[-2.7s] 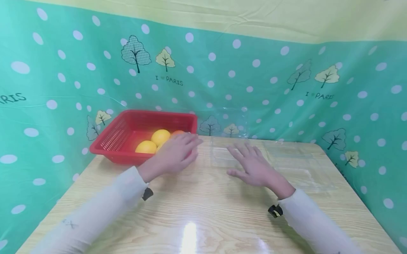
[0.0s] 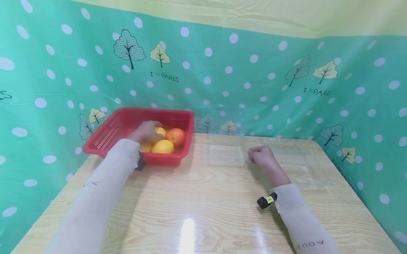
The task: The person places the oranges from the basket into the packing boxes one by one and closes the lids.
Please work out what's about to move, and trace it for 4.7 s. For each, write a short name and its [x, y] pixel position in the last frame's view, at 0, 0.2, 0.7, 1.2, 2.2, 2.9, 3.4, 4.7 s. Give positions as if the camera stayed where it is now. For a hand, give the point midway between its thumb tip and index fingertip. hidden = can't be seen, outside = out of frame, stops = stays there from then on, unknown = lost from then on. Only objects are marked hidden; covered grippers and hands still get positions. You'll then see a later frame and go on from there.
yellow orange: [158, 135] [158, 133] [158, 122] [173, 116] [213, 127] [224, 142] [225, 145] [219, 147]
left hand: [160, 133] [160, 130] [160, 117] [175, 114] [215, 127] [227, 142] [228, 144] [206, 128]

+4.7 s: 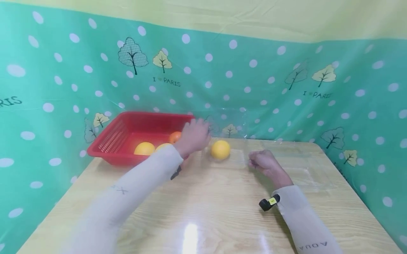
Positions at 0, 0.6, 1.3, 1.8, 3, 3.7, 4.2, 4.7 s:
reddish orange: [176, 138] [176, 138] [180, 139] [180, 140] [178, 129] [188, 124] [203, 125] [221, 131]
left hand: [207, 131] [179, 125] [181, 140] [181, 143] [178, 131] [189, 124] [204, 125] [223, 130]

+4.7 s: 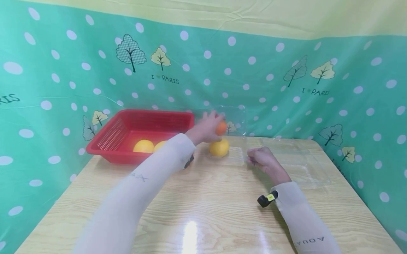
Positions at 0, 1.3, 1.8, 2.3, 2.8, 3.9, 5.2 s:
reddish orange: [220, 128] [241, 146] [241, 147] [241, 145] [241, 148] [237, 148] [237, 148]
left hand: [222, 128] [244, 146] [244, 147] [244, 143] [243, 148] [236, 134] [209, 112]

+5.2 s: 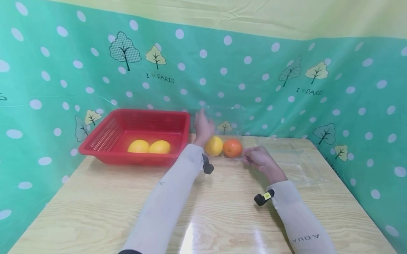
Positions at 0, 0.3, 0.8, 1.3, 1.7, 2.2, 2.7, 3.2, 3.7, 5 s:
left hand: [205, 112] [206, 110] [209, 117] [205, 127] [208, 133] [206, 143] [206, 152] [206, 157] stops
right hand: [243, 153] [242, 153] [243, 153] [245, 151] [252, 136] [246, 146] [243, 154] [241, 159] stops

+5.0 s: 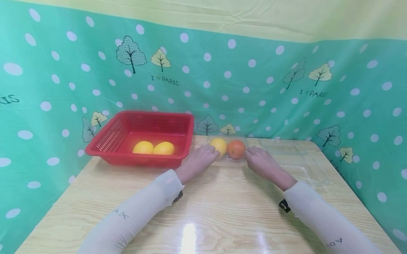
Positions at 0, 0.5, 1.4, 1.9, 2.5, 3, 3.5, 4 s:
reddish orange: [236, 150] [236, 150] [236, 149] [236, 148] [235, 142] stops
clear plastic clamshell box: [228, 150] [228, 149] [228, 149] [228, 148] [227, 143] stops
left hand: [212, 158] [212, 158] [214, 154] [214, 153] [213, 147] stops
right hand: [246, 159] [245, 158] [244, 156] [241, 154] [240, 148] [240, 146] [253, 142] [286, 140]

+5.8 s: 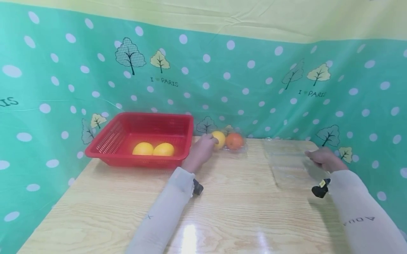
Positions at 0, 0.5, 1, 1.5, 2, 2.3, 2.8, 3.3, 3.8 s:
clear plastic clamshell box: [291, 162] [290, 157] [290, 151] [282, 148] [270, 145] [259, 146] [238, 152] [230, 157] [230, 160]
left hand: [213, 145] [213, 145] [213, 145] [213, 145] [215, 143] [213, 138] [198, 135] [178, 136] [167, 145]

